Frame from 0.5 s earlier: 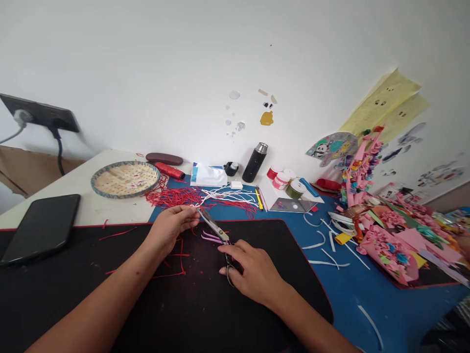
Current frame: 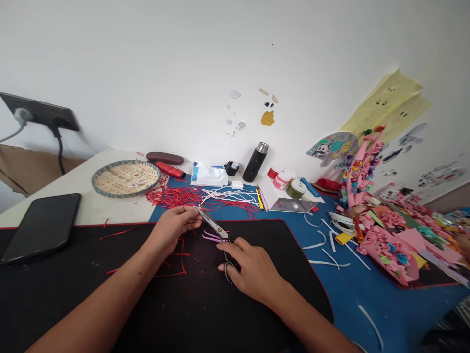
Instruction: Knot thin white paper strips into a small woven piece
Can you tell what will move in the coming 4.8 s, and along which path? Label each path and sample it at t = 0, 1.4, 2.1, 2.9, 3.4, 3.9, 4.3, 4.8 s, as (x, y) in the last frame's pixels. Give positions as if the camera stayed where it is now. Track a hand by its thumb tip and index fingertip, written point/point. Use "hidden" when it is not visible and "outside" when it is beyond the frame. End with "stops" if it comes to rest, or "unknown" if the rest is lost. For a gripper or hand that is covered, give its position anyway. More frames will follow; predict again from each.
metal scissors with dark handles: (223, 236) (220, 237) (235, 229) (240, 248) stops
small white woven paper piece: (199, 210) (198, 210) (200, 209) (211, 216) (206, 215) (210, 218) (210, 217) (213, 219)
left hand: (203, 209)/(200, 213) (203, 208)/(199, 212) (204, 208)/(199, 211) (215, 216)/(208, 214) (214, 214)/(208, 213) (215, 216)/(210, 216) stops
right hand: (223, 265)/(217, 247) (218, 266)/(212, 251) (234, 250)/(227, 235) (212, 220)/(212, 218) (206, 212)/(208, 218) (210, 217)/(209, 220) (210, 216)/(209, 220) (214, 209)/(214, 220)

